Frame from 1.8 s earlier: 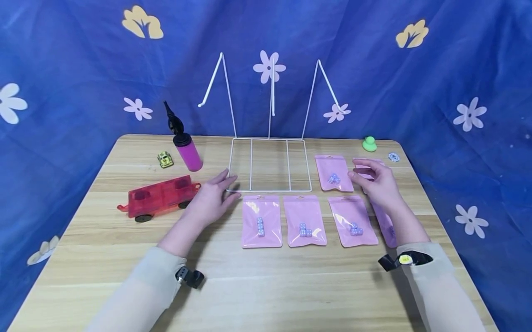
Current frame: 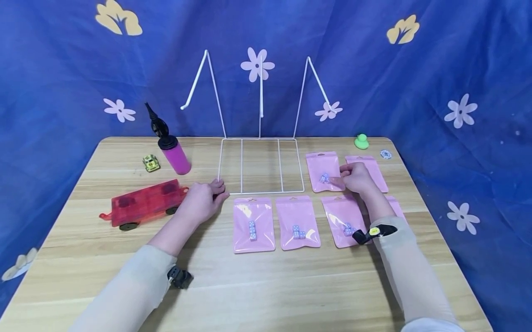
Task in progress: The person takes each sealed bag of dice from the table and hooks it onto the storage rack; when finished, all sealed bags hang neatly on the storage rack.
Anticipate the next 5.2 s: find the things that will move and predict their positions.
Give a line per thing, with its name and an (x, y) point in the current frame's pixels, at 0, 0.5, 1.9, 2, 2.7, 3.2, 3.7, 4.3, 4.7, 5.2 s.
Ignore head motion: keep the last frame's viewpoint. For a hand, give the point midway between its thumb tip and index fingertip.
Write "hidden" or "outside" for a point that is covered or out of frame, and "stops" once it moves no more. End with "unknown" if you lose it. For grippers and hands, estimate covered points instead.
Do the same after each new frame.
pink sealed bag of dice: (324, 172) (324, 171) (342, 166) (342, 165) (335, 147) (330, 143) (326, 139) (319, 119) (314, 106) (312, 101)
right hand: (323, 175) (325, 176) (341, 176) (341, 174) (334, 159) (329, 155) (325, 151) (315, 132) (313, 118) (311, 112)

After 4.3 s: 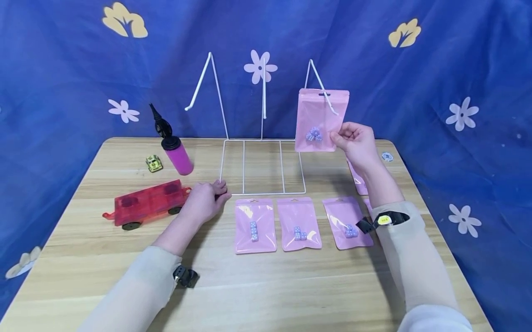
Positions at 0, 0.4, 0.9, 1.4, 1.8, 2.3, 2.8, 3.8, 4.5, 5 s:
pink sealed bag of dice: (321, 121) (316, 108) (314, 103) (314, 97) stops
pink sealed bag of dice: (358, 179) (358, 179) (358, 179) (358, 179) (358, 179) (358, 179) (374, 176) (376, 168) hidden hidden
right hand: (317, 133) (315, 120) (313, 114) (327, 120) (350, 136) (368, 159) (368, 177) (374, 173) (377, 159) (372, 156)

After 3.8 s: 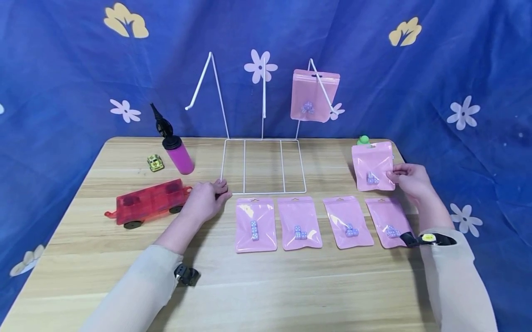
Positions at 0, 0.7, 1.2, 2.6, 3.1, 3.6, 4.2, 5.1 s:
pink sealed bag of dice: (373, 167) (380, 150) (376, 147) (274, 148) (264, 146) (264, 133) (264, 111) (265, 100)
right hand: (374, 172) (378, 158) (372, 155) (282, 159) (271, 156) (268, 144) (265, 123) (271, 115)

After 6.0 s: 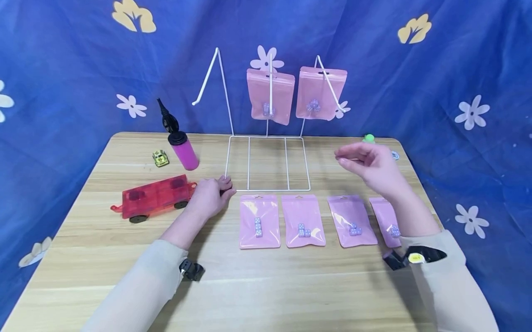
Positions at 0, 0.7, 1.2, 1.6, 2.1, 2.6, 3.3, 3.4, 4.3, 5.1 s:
pink sealed bag of dice: (388, 223) (388, 223) (388, 223) (398, 222) (396, 221) (393, 204) (382, 175) (378, 170) (307, 149) (222, 144)
right hand: (325, 157) (378, 192) (393, 208) (397, 215) (397, 214) (397, 203) (387, 174) (382, 169) (318, 147) (234, 141)

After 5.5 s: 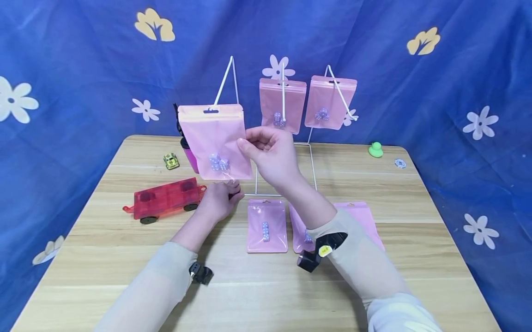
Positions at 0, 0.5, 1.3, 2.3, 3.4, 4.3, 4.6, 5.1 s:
pink sealed bag of dice: (217, 143) (216, 136) (227, 104) stops
right hand: (225, 140) (222, 134) (228, 105) (262, 147) (341, 200) (361, 218) (359, 218) (363, 219)

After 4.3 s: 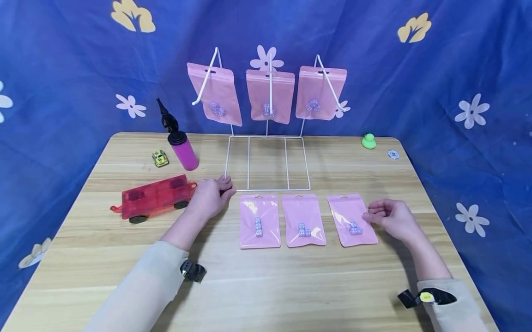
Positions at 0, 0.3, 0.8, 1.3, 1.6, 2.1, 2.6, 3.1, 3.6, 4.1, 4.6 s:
pink sealed bag of dice: (352, 220) (352, 222) (355, 218) (358, 209) (358, 197) (358, 169) (348, 146) (338, 138) (330, 126) (327, 120) (326, 113)
right hand: (354, 212) (352, 212) (356, 212) (362, 207) (363, 195) (364, 168) (353, 145) (342, 139) (332, 128) (328, 120) (337, 130)

